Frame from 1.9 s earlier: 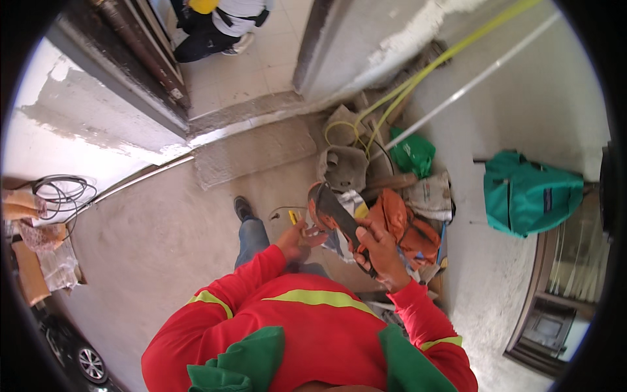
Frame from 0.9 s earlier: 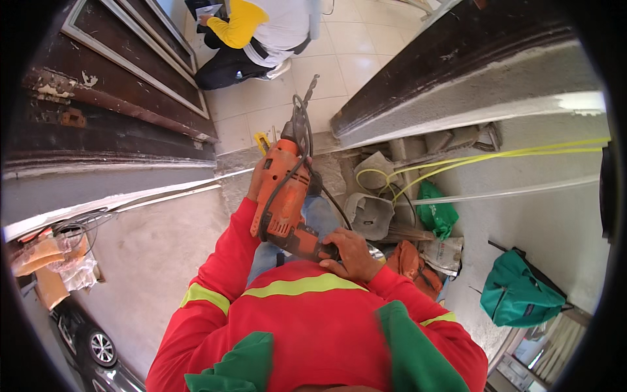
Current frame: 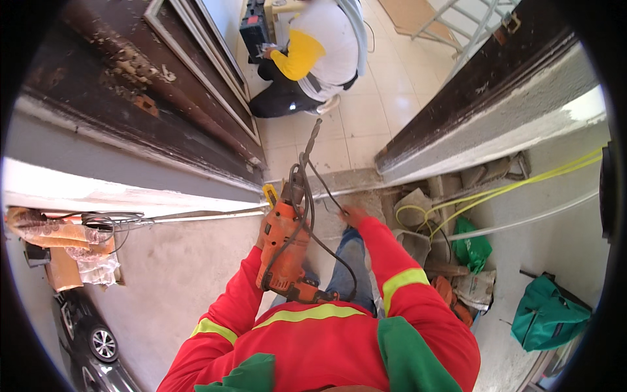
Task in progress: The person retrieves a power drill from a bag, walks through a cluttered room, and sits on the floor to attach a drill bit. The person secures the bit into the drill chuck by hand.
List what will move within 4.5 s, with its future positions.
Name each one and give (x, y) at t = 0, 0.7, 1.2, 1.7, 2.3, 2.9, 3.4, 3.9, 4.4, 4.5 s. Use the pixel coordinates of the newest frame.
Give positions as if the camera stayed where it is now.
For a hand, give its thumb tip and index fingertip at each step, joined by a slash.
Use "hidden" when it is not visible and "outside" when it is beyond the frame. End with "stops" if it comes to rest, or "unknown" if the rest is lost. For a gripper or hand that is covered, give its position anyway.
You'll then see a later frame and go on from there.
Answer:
orange corded power drill: (284, 245) (347, 186) (397, 88) (424, 39) outside outside outside outside outside outside
yellow utility knife: (270, 195) (335, 146) (371, 72) (386, 52) (379, 5) outside outside outside outside outside
left hand: (278, 204)/(294, 199) (349, 149)/(360, 159) (382, 72)/(396, 78) (394, 53)/(401, 61) (382, 4)/(377, 11) outside outside outside outside outside
right hand: (341, 214)/(343, 211) (352, 242)/(365, 221) (397, 125)/(415, 104) (425, 21)/(428, 26) outside/(446, 0) outside outside outside outside outside

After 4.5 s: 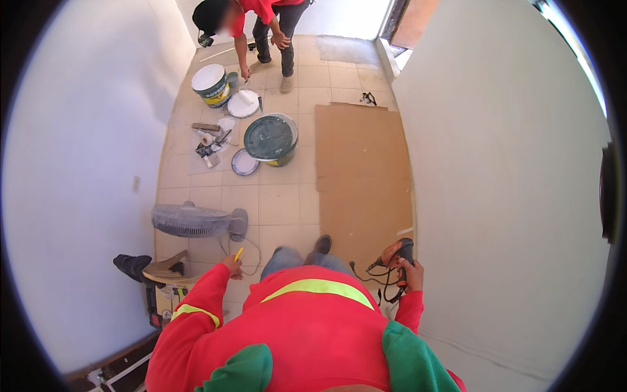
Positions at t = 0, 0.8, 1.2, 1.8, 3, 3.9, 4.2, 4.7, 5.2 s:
orange corded power drill: (398, 254) (416, 86) (394, 36) (385, 2) (459, 20) (528, 64) (548, 88) (580, 138) (602, 174)
yellow utility knife: (238, 255) (320, 84) (323, 61) (319, 27) (426, 13) (499, 71) (519, 94) (542, 133) (572, 157)
left hand: (242, 259)/(242, 260) (323, 86)/(320, 89) (325, 62)/(323, 64) (323, 29)/(321, 30) (426, 14)/(425, 14) (497, 69)/(495, 69) (518, 92)/(516, 92) (541, 132)/(539, 133) (572, 157)/(571, 159)
right hand: (403, 256)/(403, 258) (420, 88)/(420, 92) (395, 36)/(397, 40) (386, 1)/(388, 4) (458, 18)/(457, 21) (523, 58)/(524, 62) (544, 80)/(544, 85) (577, 128)/(577, 135) (600, 167)/(600, 174)

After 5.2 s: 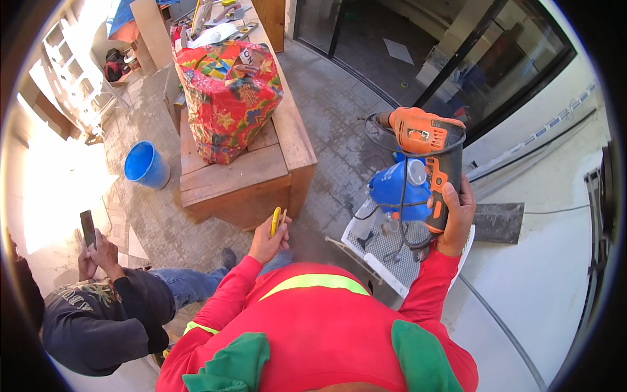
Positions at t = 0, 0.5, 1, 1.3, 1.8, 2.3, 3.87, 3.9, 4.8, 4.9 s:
orange corded power drill: (427, 134) (384, 43) (362, 67) (370, 72) (350, 54) (330, 27) (435, 44) (437, 45) (477, 87) (478, 92)
yellow utility knife: (275, 220) (308, 147) (314, 113) (319, 92) (302, 65) (288, 58) hidden hidden (449, 74) (451, 76)
left hand: (283, 225)/(286, 223) (313, 154)/(312, 151) (319, 120)/(315, 121) (321, 100)/(320, 101) (306, 69)/(304, 74) (292, 63)/(292, 67) (391, 60)/(389, 62) (393, 61)/(392, 64) (447, 71)/(445, 73) (449, 74)/(447, 75)
right hand: (447, 182)/(445, 168) (411, 63)/(406, 60) (374, 74)/(372, 74) (375, 78)/(374, 79) (361, 55)/(360, 56) (340, 28)/(339, 31) (431, 41)/(432, 45) (434, 42)/(435, 46) (476, 85)/(475, 88) (477, 90)/(476, 93)

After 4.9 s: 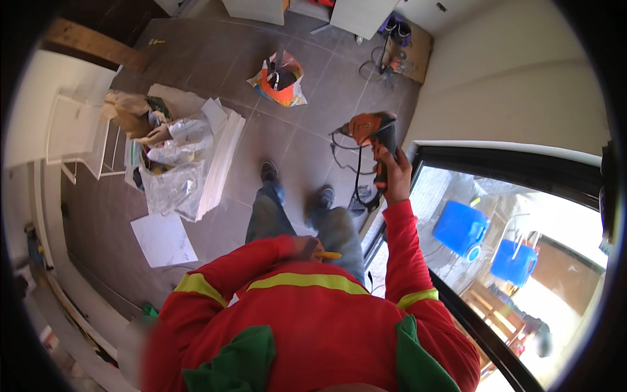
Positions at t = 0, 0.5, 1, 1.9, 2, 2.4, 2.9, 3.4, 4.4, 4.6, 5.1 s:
orange corded power drill: (372, 129) (340, 104) (337, 118) (319, 130) (315, 129) (302, 126) (295, 123) (297, 134) (311, 98) (307, 98) (313, 127)
yellow utility knife: (329, 255) (274, 124) stops
left hand: (318, 263)/(317, 260) (275, 133)/(272, 132) (272, 127)/(271, 119) (325, 122)/(309, 119) (322, 122)/(308, 118) (308, 117)/(310, 120) (294, 112)/(305, 120) (300, 127)/(308, 131) (302, 84)/(319, 84) (300, 85)/(315, 85) (313, 134)/(322, 123)
right hand: (384, 150)/(382, 148) (348, 117)/(345, 117) (344, 135)/(340, 130) (307, 146)/(314, 142) (302, 148)/(309, 143) (319, 149)/(324, 147) (318, 117)/(327, 110) (356, 113)/(356, 112) (323, 138)/(322, 127) (321, 141)/(323, 140) (401, 87)/(402, 94)

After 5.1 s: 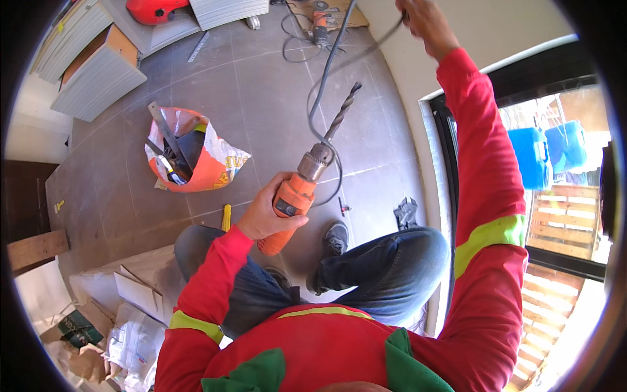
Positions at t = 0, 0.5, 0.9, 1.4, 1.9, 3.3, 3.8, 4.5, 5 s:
orange corded power drill: (289, 208) (243, 216) (251, 225) (264, 224) (264, 219) (272, 225) (260, 213) (261, 230) (271, 227)
small metal chuck key: (344, 207) (344, 207) (344, 207) (345, 202) (289, 166) (262, 185) (263, 204) (277, 247) (289, 242)
left hand: (301, 218)/(299, 180) (211, 193)/(242, 174) (221, 196)/(239, 187) (253, 192)/(255, 187) (258, 179)/(259, 179) (271, 183)/(270, 185) (283, 187)/(270, 182) (308, 228)/(294, 214) (311, 229)/(296, 213)
right hand: outside/(404, 15) (406, 122)/(402, 124) (345, 214)/(340, 201) (348, 209)/(343, 203) (299, 173)/(292, 168) (282, 178)/(284, 180) (305, 177)/(293, 198) (306, 217)/(302, 225) (305, 221)/(303, 231)

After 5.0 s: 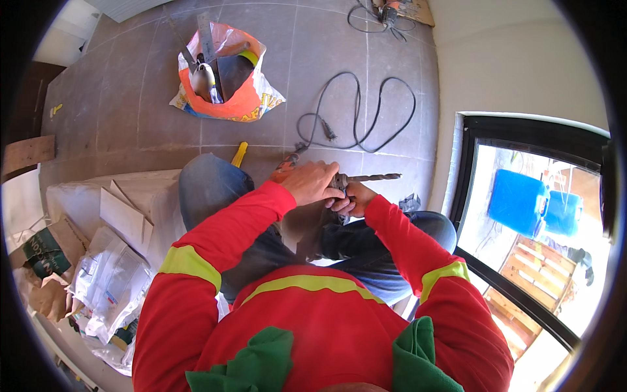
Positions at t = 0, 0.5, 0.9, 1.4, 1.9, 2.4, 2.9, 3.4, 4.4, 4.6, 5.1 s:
orange corded power drill: (299, 178) (299, 173) (311, 163) (301, 202) (294, 221) stops
small metal chuck key: (341, 200) (342, 197) (346, 161) hidden hidden hidden hidden (309, 163) (313, 159) (314, 162) (319, 163)
left hand: (341, 193)/(329, 173) (341, 192)/(333, 170) (345, 164)/(334, 148) (318, 141)/(316, 148) (284, 155)/(295, 159) (284, 159)/(300, 165) (278, 159)/(294, 166) (286, 164)/(299, 174) stops
right hand: (331, 184)/(327, 192) (334, 183)/(327, 185) (357, 142)/(340, 153) (332, 142)/(325, 143) (298, 156)/(302, 155) (300, 143)/(301, 153) (292, 153)/(298, 155) (313, 170)/(306, 165) (310, 166)/(308, 153) (320, 162)/(316, 156) (321, 166)/(319, 162)

